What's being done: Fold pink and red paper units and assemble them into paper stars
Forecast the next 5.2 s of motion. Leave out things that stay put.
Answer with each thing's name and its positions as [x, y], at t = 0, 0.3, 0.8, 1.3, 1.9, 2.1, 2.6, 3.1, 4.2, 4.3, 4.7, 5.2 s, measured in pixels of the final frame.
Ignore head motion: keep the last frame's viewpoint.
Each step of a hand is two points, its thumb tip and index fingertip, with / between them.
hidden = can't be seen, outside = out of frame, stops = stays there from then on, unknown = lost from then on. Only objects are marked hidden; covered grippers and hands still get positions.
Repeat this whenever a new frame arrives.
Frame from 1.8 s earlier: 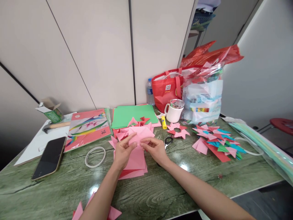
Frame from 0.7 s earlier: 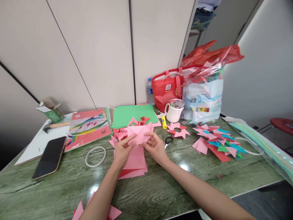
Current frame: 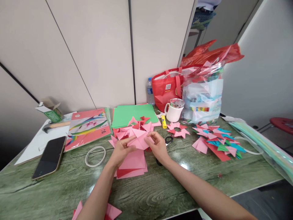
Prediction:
pink folded paper unit: [140, 139] [139, 138] [138, 139] [140, 140] [138, 139] [136, 138] [137, 139] [138, 136] [140, 135] [138, 135] [138, 136] [136, 134]
left hand: [138, 147]/[137, 135] [136, 143]/[131, 127] [135, 141]/[132, 130] [135, 141]/[136, 132] [136, 141]/[135, 131] [135, 140]/[133, 129] [135, 142]/[135, 132] [136, 142]/[136, 132] unknown
right hand: [146, 139]/[147, 137] [146, 141]/[146, 136] [144, 143]/[142, 141] [142, 143]/[145, 141] [146, 142]/[140, 136] [145, 146]/[139, 139] [138, 153]/[137, 145] [140, 145]/[144, 143] [142, 142]/[143, 140] [141, 144]/[141, 140] stops

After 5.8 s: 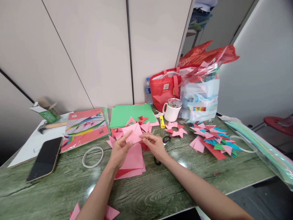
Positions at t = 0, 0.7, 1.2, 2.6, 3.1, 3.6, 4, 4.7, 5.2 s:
pink folded paper unit: [133, 133] [138, 136] [136, 134] [137, 135] [137, 142] [138, 146] [138, 147] [134, 151] [140, 137]
left hand: [135, 143]/[133, 131] [137, 145]/[136, 133] [135, 142]/[132, 130] [136, 142]/[138, 136] [137, 142]/[139, 140] [135, 142]/[137, 136] [136, 143]/[138, 139] [136, 142]/[136, 137] [132, 138]/[132, 132]
right hand: [143, 139]/[140, 138] [144, 139]/[141, 134] [142, 141]/[140, 133] [144, 140]/[141, 136] [143, 140]/[139, 137] [143, 139]/[139, 138] [144, 139]/[139, 140] [138, 147]/[135, 146] [147, 136]/[144, 133]

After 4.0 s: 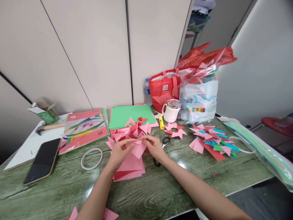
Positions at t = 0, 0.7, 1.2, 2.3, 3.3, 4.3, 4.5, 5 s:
pink folded paper unit: [138, 148] [133, 152] [140, 138] [135, 134] [136, 134] [137, 136] [137, 136] [135, 135]
left hand: [135, 144]/[138, 140] [135, 143]/[135, 138] [131, 139]/[131, 133] [134, 144]/[135, 140] [136, 143]/[135, 141] [138, 143]/[135, 140] [137, 143]/[135, 140] [134, 141]/[131, 139]
right hand: [143, 140]/[138, 141] [137, 148]/[135, 147] [146, 136]/[144, 134] [138, 145]/[139, 140] [139, 143]/[140, 145] [139, 144]/[144, 143] [139, 145]/[144, 143] [138, 145]/[141, 143]

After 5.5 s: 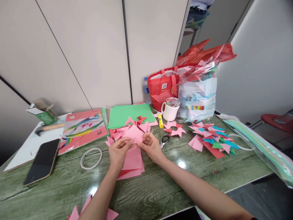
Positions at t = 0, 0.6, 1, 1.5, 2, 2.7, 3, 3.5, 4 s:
pink folded paper unit: [134, 134] [138, 137] [137, 137] [138, 139] [136, 138] [134, 138] [135, 139] [136, 140] [133, 142]
left hand: [133, 141]/[131, 139] [136, 143]/[133, 137] [136, 143]/[127, 131] [138, 143]/[138, 142] [137, 143]/[136, 142] [135, 142]/[134, 139] [136, 143]/[135, 138] [136, 144]/[136, 141] [135, 143]/[133, 141]
right hand: [137, 144]/[143, 139] [138, 143]/[140, 141] [137, 144]/[139, 142] [139, 143]/[139, 140] [136, 144]/[139, 143] [137, 145]/[142, 134] [138, 144]/[140, 134] [136, 147]/[137, 134] [137, 144]/[134, 141]

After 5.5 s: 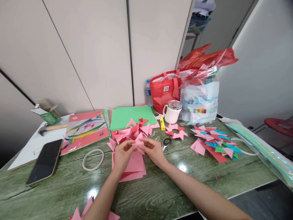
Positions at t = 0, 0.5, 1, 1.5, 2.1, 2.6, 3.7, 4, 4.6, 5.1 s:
pink folded paper unit: [139, 143] [139, 143] [136, 146] [135, 147] [133, 146] [124, 136] [126, 138] [126, 139] [131, 144] [134, 143]
red folded paper unit: hidden hidden hidden hidden hidden [146, 147] [146, 147] [147, 147] [149, 138] [146, 140]
left hand: [138, 145]/[136, 143] [137, 145]/[137, 145] [137, 144]/[138, 150] [138, 144]/[136, 146] [134, 143]/[133, 144] [127, 138]/[125, 133] [127, 138]/[128, 141] [127, 138]/[127, 143] [132, 140]/[132, 145] [138, 145]/[135, 146]
right hand: [139, 146]/[139, 141] [140, 145]/[139, 143] [139, 146]/[139, 145] [136, 150]/[137, 150] [136, 148]/[138, 151] [155, 127]/[154, 131] [151, 144]/[145, 142] [149, 145]/[147, 145] [152, 135]/[150, 139] [149, 141]/[150, 138]

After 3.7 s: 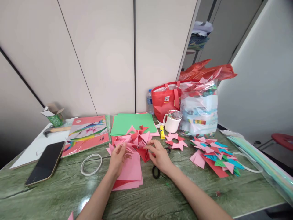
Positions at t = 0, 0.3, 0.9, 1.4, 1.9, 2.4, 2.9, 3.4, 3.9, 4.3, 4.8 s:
pink folded paper unit: [125, 144] [126, 145] [130, 151] [133, 150] [138, 153] [145, 147] [149, 147] [150, 148] [149, 148] [147, 149] [147, 154]
red folded paper unit: [143, 154] [145, 155] [147, 145] [144, 147] [141, 149] [139, 150] [135, 149] [138, 150] stops
left hand: [127, 144]/[128, 148] [127, 144]/[127, 149] [131, 147]/[131, 152] [137, 153]/[135, 153] [141, 157]/[140, 158] [138, 153]/[133, 151] [135, 151]/[136, 148] [140, 156]/[138, 149] [142, 157]/[141, 145] [139, 153]/[139, 152] [138, 155]/[139, 151]
right hand: [150, 152]/[144, 149] [148, 153]/[146, 153] [151, 143]/[149, 147] [147, 149]/[149, 146] [141, 158]/[141, 154] [147, 149]/[146, 145] [146, 150]/[147, 145] [147, 149]/[148, 145] [149, 149]/[149, 145] [147, 150]/[147, 147] [146, 154]/[146, 153]

